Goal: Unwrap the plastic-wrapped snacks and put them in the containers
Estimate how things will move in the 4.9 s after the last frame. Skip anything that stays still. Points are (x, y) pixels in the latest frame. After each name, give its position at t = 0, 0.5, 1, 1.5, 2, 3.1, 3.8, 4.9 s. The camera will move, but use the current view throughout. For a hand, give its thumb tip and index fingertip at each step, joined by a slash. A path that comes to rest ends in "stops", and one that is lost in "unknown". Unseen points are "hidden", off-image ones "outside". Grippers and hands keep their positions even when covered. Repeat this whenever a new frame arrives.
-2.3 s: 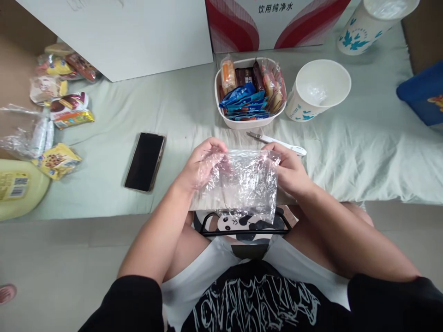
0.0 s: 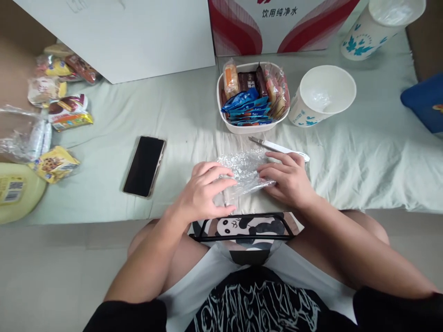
clear plastic wrap: (244, 175) (246, 171) (242, 168) (246, 181) (247, 179) (248, 172) (249, 178) (261, 117)
left hand: (234, 198)/(234, 187) (229, 167)/(229, 171) (224, 164)/(225, 153) (240, 186)/(246, 171) (237, 182)/(246, 164) (250, 175)/(245, 176) (248, 181)/(244, 162) (254, 133)/(247, 141)
right hand: (261, 178)/(259, 179) (261, 169)/(261, 158) (261, 166)/(257, 155) (251, 189)/(247, 163) (250, 190)/(243, 167) (253, 175)/(246, 173) (253, 177)/(257, 164) (344, 123)/(336, 141)

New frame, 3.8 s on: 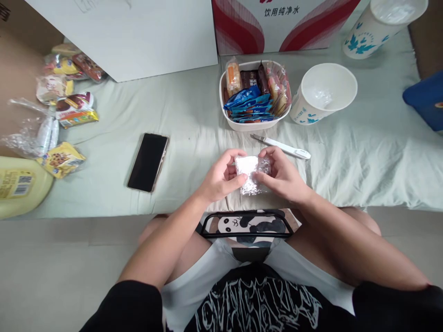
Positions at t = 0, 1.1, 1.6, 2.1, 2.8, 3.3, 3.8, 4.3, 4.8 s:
clear plastic wrap: (250, 173) (261, 112) (332, 101) (327, 98) (323, 97) stops
clear plastic wrap: (76, 110) (76, 110) (76, 110) (76, 110) (76, 110) (76, 110) (93, 120) (213, 159) (237, 154)
white and brown snack packet: (75, 103) (75, 103) (75, 103) (75, 103) (75, 103) (75, 103) (93, 115) (213, 162) (233, 156)
long yellow snack stick: (79, 118) (79, 118) (79, 118) (79, 118) (79, 118) (79, 118) (95, 126) (228, 148) (251, 150)
left hand: (249, 176)/(245, 158) (255, 128)/(248, 136) (313, 105)/(315, 109) (324, 93)/(329, 97) (194, 158)/(181, 171) (56, 160)/(84, 181) (63, 159)/(89, 178) (201, 163)/(201, 142) (238, 162)/(226, 143)
right hand: (253, 172)/(258, 161) (343, 119)/(336, 137) (362, 111)/(358, 126) (361, 111)/(356, 127) (265, 167)/(268, 182) (111, 135)/(95, 128) (109, 128)/(100, 113) (234, 159)/(222, 162) (279, 151)/(276, 146)

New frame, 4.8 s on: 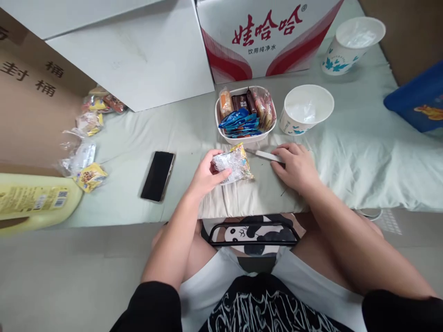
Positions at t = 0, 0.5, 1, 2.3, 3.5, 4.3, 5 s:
clear plastic wrap: (233, 165) (231, 162) (214, 152) (240, 176) (252, 172) (238, 171) (240, 180)
white and brown snack packet: (229, 167) (227, 164) (211, 158) (240, 180) (250, 176) (238, 175) (238, 184)
long yellow snack stick: (244, 160) (238, 150) (220, 142) (241, 158) (252, 161) (237, 163) (236, 167)
white utility knife: (269, 156) (253, 164) (248, 170) (274, 159) stops
left hand: (233, 172)/(224, 155) (234, 171)/(222, 157) (212, 161)/(198, 151) (245, 196)/(243, 168) (249, 177)/(251, 170) (197, 164)/(194, 167) (216, 173)/(216, 175)
right hand: (272, 160)/(269, 155) (259, 172)/(255, 177) (257, 176)/(251, 181) (258, 176)/(240, 168) (268, 179)/(264, 184) (285, 169)/(278, 172) (269, 170)/(263, 168)

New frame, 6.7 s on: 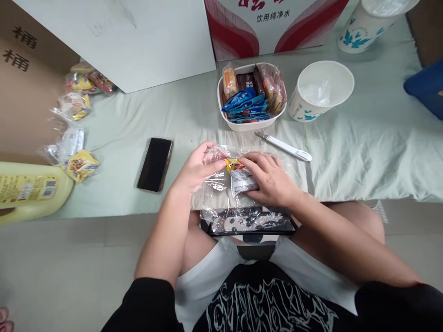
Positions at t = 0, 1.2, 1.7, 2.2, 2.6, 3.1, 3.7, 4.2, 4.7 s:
clear plastic wrap: (239, 189) (249, 182) (234, 174) (223, 159) (213, 145) (211, 148) (210, 151) (237, 168) (242, 161)
white and brown snack packet: (244, 182) (331, 128) (300, 97) (284, 81) (268, 87) (248, 33) (242, 73) stops
long yellow snack stick: (235, 165) (301, 109) (282, 100) (271, 95) (262, 89) stops
left hand: (229, 161)/(219, 153) (217, 151)/(215, 157) (214, 154)/(214, 160) unknown
right hand: (246, 187)/(235, 159) (303, 145)/(292, 107) unknown

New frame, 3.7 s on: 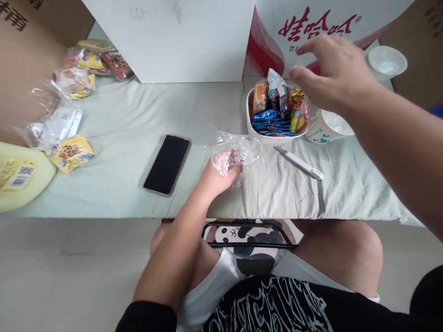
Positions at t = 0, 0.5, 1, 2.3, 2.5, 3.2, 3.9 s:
clear plastic wrap: (235, 157) (268, 177) (277, 171) (298, 148) (287, 168) (258, 169) (261, 182)
left hand: (236, 166)/(237, 167) (252, 164)/(242, 169) (247, 147)/(231, 160) (214, 150)/(215, 139) (239, 172)/(223, 124) (216, 167)/(205, 168) (229, 185)/(226, 180)
right hand: (292, 70)/(297, 57) (296, 163)/(296, 169) (313, 189)/(312, 152) (374, 175)/(346, 172) (324, 194)/(318, 198) (288, 183)/(294, 184) (297, 175)/(292, 184)

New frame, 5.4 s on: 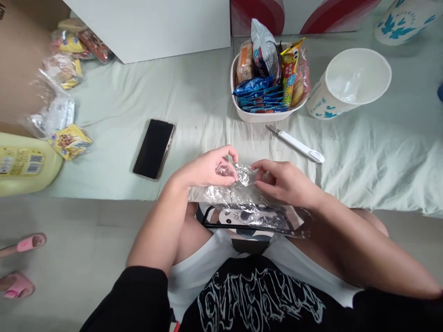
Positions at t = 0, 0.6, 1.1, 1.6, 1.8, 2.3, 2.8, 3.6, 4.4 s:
clear plastic wrap: (246, 196) (241, 186) (235, 187) (236, 193) (236, 193) (243, 179) (261, 152) (239, 181) (250, 180)
left hand: (235, 183)/(234, 166) (235, 161)/(236, 154) (220, 143)/(221, 141) (231, 178)/(239, 170) (238, 175)/(240, 173) (229, 158)/(237, 134) (252, 172)/(255, 161) (233, 148)/(232, 147) (243, 151)/(239, 148)
right hand: (255, 182)/(247, 173) (255, 180)/(261, 180) (256, 185)/(259, 185) (257, 186)/(258, 186) (257, 187)/(257, 186) (256, 173)/(255, 165) (280, 141)/(285, 131) (257, 180)/(260, 145) (261, 163)/(260, 161)

